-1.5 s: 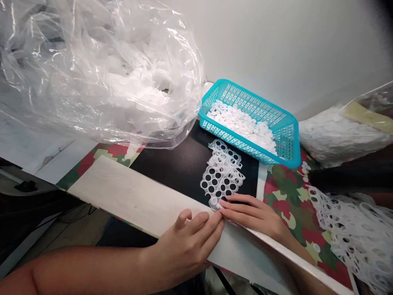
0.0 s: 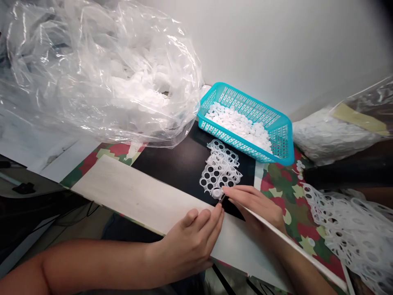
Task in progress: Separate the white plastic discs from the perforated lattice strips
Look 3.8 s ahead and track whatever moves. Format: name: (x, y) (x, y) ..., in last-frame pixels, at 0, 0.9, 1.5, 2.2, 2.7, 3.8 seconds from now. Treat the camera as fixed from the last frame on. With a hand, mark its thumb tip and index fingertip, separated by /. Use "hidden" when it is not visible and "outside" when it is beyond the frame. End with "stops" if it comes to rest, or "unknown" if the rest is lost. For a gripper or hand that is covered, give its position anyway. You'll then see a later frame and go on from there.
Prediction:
long flat metal tweezers: (284, 238) (276, 235) (273, 225) (272, 216) (272, 214) hidden
left hand: (216, 250)/(222, 213) (210, 255)/(215, 216) (204, 254)/(213, 221) (211, 255)/(216, 212) (211, 252)/(216, 211) (213, 256)/(219, 214)
right hand: (236, 203)/(225, 194) (226, 215)/(214, 205) (227, 213)/(214, 209) (228, 206)/(216, 200) (225, 204)/(214, 200) unknown

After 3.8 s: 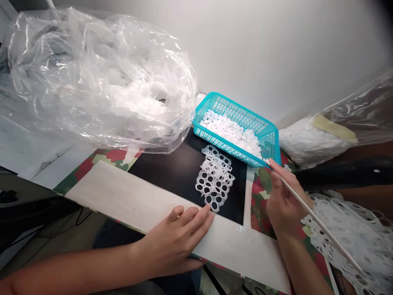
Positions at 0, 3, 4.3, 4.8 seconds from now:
left hand: (208, 258)/(213, 217) outside unknown

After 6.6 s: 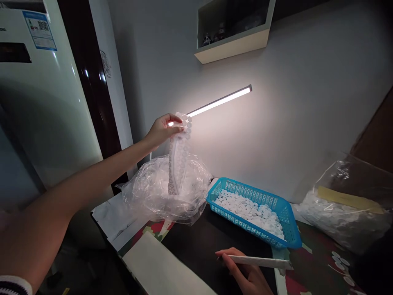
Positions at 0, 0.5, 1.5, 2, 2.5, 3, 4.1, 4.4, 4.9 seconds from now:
long flat metal tweezers: (257, 261) (239, 244) (335, 222) (339, 239) (254, 242) (243, 249) (247, 247) (262, 230) (251, 243)
lattice strip filled with white discs: (178, 156) (214, 201) (227, 222) (222, 241) (220, 253) (214, 247) (224, 259) stops
left hand: (184, 129)/(181, 123) (201, 144)/(209, 140) (229, 161)/(251, 165) unknown
right hand: (225, 256)/(218, 259) (230, 256)/outside (279, 213)/(272, 220) (270, 224)/(267, 222) (223, 235)/(224, 240) (220, 240)/(215, 238) (231, 230)/(221, 215) (244, 213)/(236, 203) (228, 240)/(221, 238)

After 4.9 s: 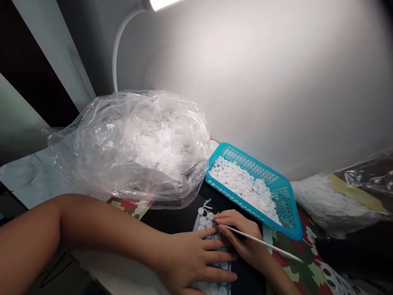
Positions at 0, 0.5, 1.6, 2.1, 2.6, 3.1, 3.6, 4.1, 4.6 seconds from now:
long flat metal tweezers: (258, 241) (254, 249) hidden (244, 237) (247, 230) (242, 245) (243, 248) (257, 253) (287, 250)

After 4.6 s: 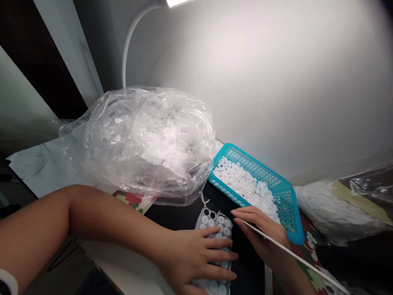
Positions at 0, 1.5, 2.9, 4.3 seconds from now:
long flat metal tweezers: (290, 252) (282, 262) (285, 260) (273, 275)
right hand: (241, 220)/(235, 215) (240, 233)/(232, 227) (242, 239)/(235, 236) (232, 244)/(224, 239)

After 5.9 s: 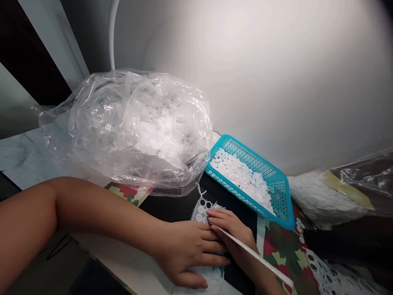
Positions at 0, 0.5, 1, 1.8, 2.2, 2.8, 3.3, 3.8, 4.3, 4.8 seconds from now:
long flat metal tweezers: (253, 254) (250, 258) (246, 259) (247, 245) (240, 261) (248, 245) (241, 261) (259, 244) (247, 259) (261, 233)
right hand: (217, 228)/(209, 222) (217, 229)/(208, 221) (224, 223)/(213, 211) (212, 223)/(203, 218) (214, 223)/(204, 213) (212, 230)/(204, 229) (214, 231)/(204, 219) (221, 231)/(212, 228) (222, 230)/(212, 219) (225, 227)/(219, 228)

